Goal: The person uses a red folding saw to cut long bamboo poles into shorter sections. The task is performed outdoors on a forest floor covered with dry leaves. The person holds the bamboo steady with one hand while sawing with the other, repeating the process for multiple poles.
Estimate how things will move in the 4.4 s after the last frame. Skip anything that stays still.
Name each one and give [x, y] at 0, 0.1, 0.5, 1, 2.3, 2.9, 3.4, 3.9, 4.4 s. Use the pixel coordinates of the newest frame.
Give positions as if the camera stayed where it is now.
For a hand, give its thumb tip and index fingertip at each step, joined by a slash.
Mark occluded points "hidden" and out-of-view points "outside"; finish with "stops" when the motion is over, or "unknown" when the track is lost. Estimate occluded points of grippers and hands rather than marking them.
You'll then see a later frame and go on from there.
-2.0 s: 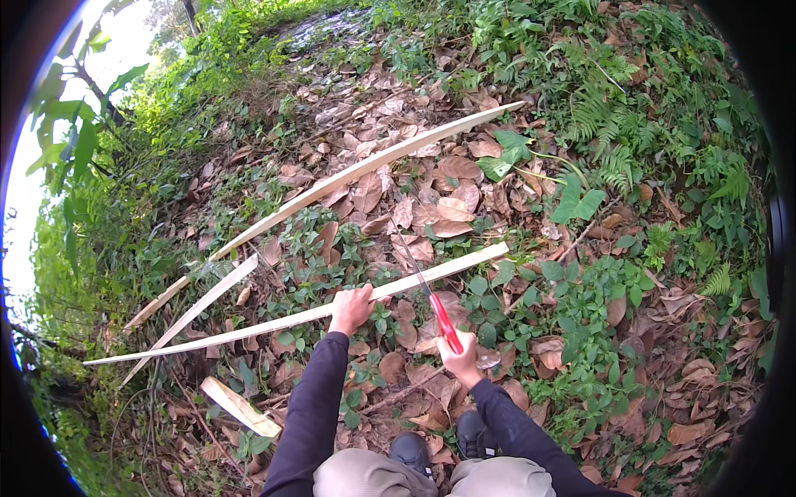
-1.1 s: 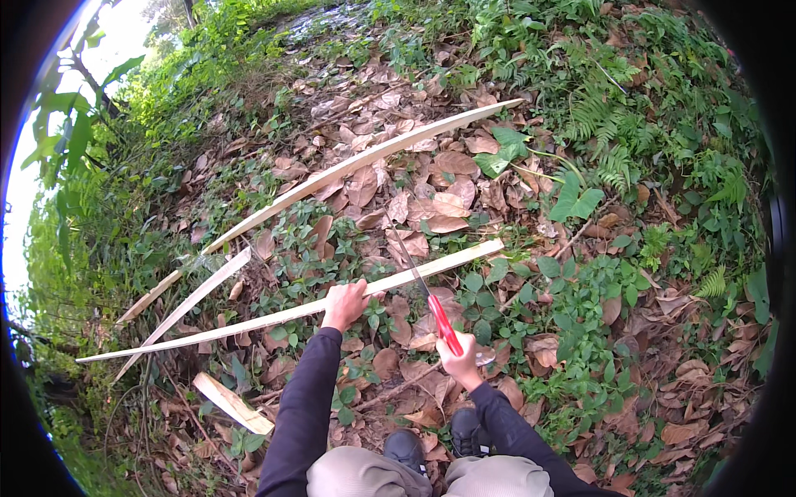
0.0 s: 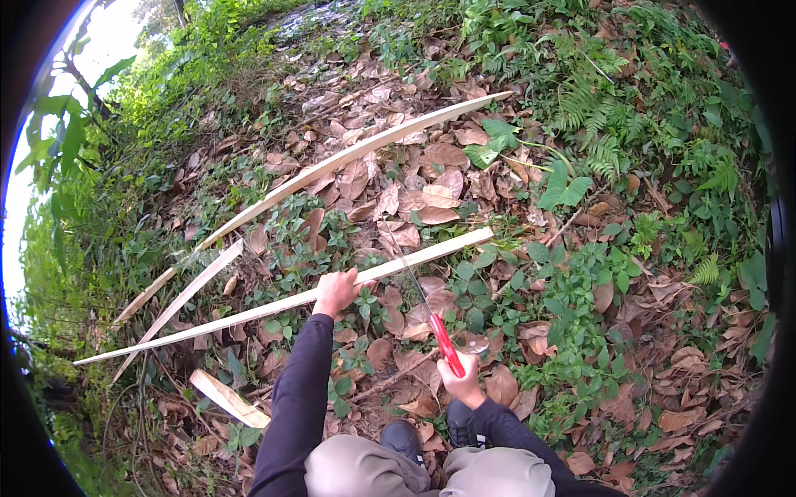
red-handled saw: [434, 318] [455, 360] [434, 315] [442, 333] [430, 284] [437, 318] [449, 331] [456, 337] [457, 348]
left hand: [370, 282]/[348, 283] [371, 281]/[352, 279] [371, 282]/[351, 280] [375, 283]/[351, 282] [353, 272]/[349, 276] [361, 285]/[356, 291] stops
right hand: [442, 367]/[450, 375] [459, 406]/[467, 414] [440, 358]/[446, 366] [447, 377]/[453, 385] [438, 323]/[444, 332] [446, 361]/[451, 368] [456, 367]/[461, 372] [461, 374]/[466, 381] [459, 384]/[465, 390]

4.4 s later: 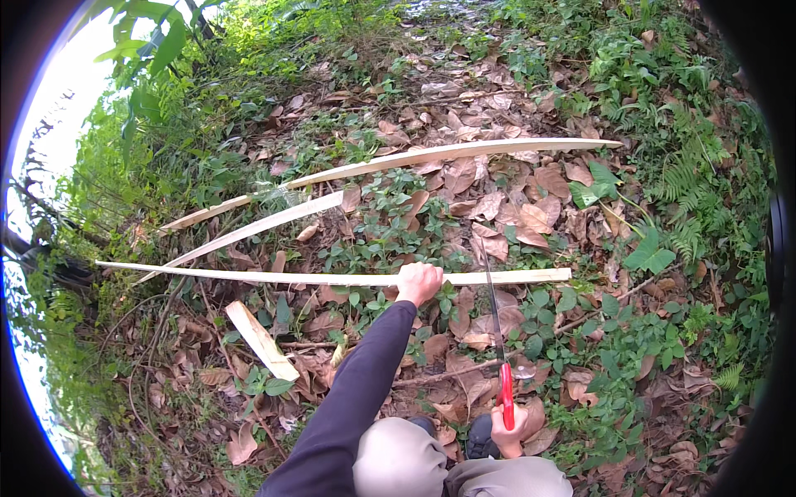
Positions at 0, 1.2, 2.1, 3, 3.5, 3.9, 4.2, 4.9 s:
red-handled saw: [505, 365] [493, 305] [505, 323] [498, 305] [502, 314] [500, 310] stops
long straight split bamboo pole: [356, 280] [361, 280] [365, 281] [367, 288] stops
left hand: [434, 276]/[429, 281] [425, 270]/[417, 274] [436, 279]/[421, 279] [455, 297]/[430, 291] stops
right hand: [495, 400]/[498, 408] [488, 349]/[491, 359] [500, 362]/[499, 372] [493, 352]/[495, 363] [497, 355]/[498, 365] [492, 352]/[494, 362] [491, 349]/[494, 358] [491, 347]/[493, 356]

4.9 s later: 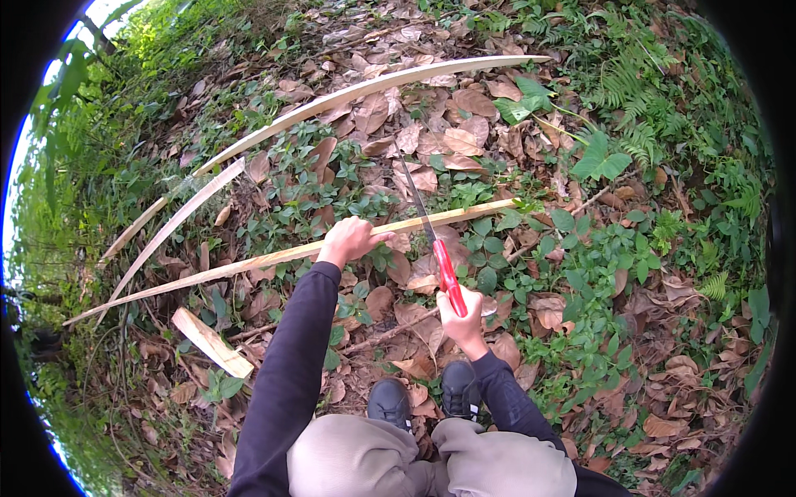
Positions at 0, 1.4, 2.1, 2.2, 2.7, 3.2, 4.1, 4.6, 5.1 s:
red-handled saw: [438, 245] [443, 259] [434, 237] [447, 268] [452, 287] [451, 287] [449, 283] [453, 294] [459, 308]
right hand: [440, 289]/[444, 298] [444, 302]/[450, 312] [437, 288]/[444, 300] [445, 308]/[450, 319] [451, 334]/[455, 340] [449, 324]/[452, 332] [449, 329]/[454, 338] [455, 343]/[460, 351] [459, 354]/[463, 362]

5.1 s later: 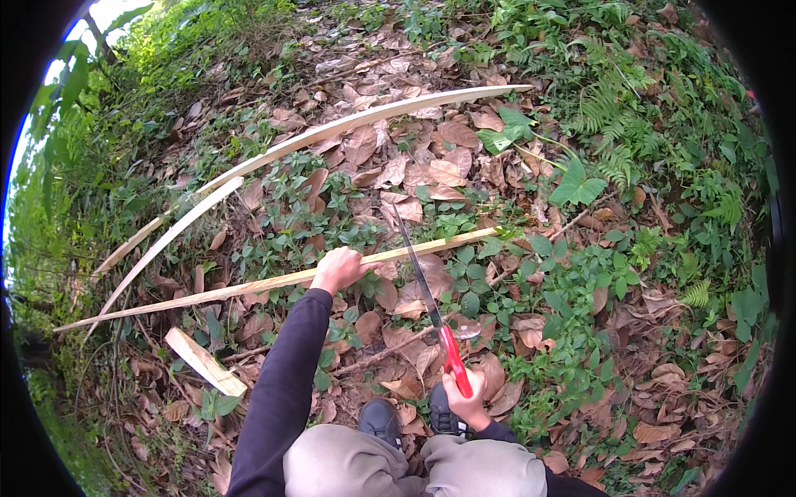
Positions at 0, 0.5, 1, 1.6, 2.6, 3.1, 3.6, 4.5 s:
red-handled saw: [444, 331] [452, 353] [428, 291] [414, 266] [423, 274] [451, 357] [450, 342] [458, 356]
left hand: [381, 265]/[352, 268] [380, 267]/[352, 270] [371, 263]/[350, 268] [377, 265]/[351, 267] [372, 264]/[349, 267] [362, 259]/[350, 261] [365, 259]/[351, 260] [372, 260]/[352, 260]
right hand: [445, 374]/[450, 382] [451, 395]/[458, 403] [429, 337]/[436, 347] [415, 315]/[422, 325] [425, 318]/[429, 326] [451, 402]/[457, 409] [452, 387]/[458, 396] [458, 402]/[464, 410]

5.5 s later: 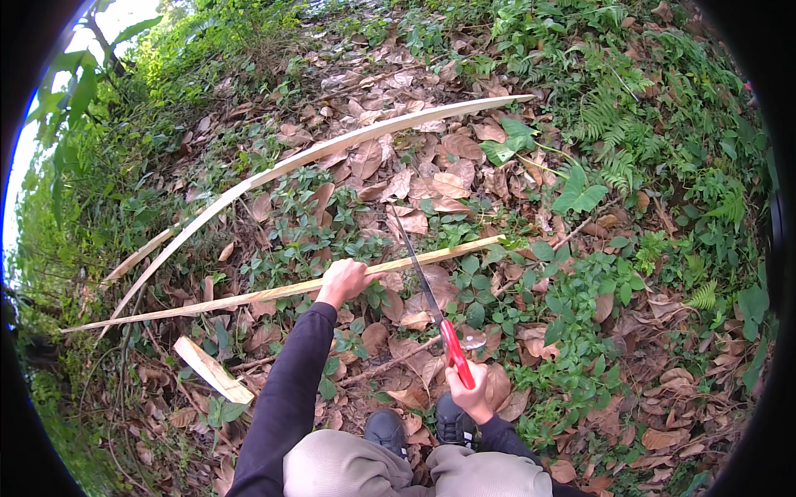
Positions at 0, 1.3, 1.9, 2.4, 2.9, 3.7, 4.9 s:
red-handled saw: [445, 324] [436, 304] [430, 307] [427, 292] [427, 282] [420, 268] [433, 317]
right hand: [448, 370]/[453, 378] [436, 349]/[442, 356] [432, 354]/[438, 363] [433, 341]/[440, 351] [431, 329]/[437, 339] [424, 318]/[430, 329] [433, 364]/[439, 372]

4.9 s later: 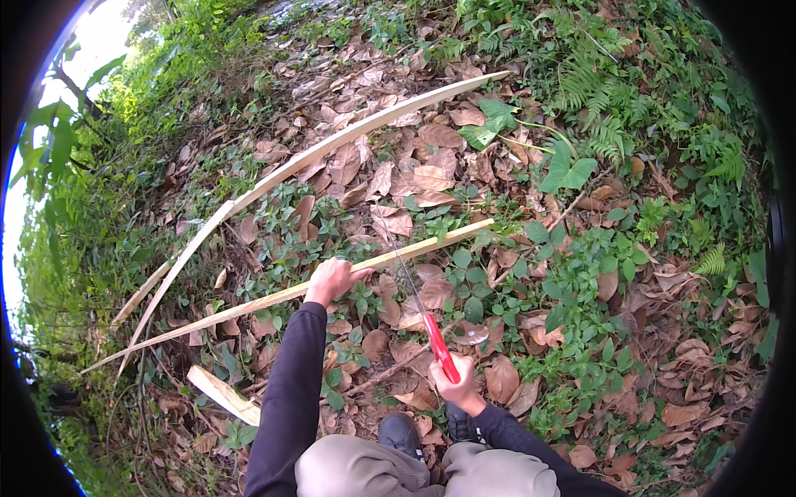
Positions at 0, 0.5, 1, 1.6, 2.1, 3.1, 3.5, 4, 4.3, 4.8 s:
red-handled saw: [428, 318] [413, 278] [402, 260] [411, 288] [401, 272] [417, 318] [427, 330] [422, 303] [395, 247] [441, 344]
right hand: [433, 366]/[440, 373] [422, 327]/[429, 336] [411, 308]/[418, 318] [418, 342]/[426, 351] [410, 319]/[419, 328] [426, 369]/[431, 376] [436, 376]/[441, 381] [434, 350]/[441, 359] [400, 290]/[408, 301] [450, 386]/[456, 395]

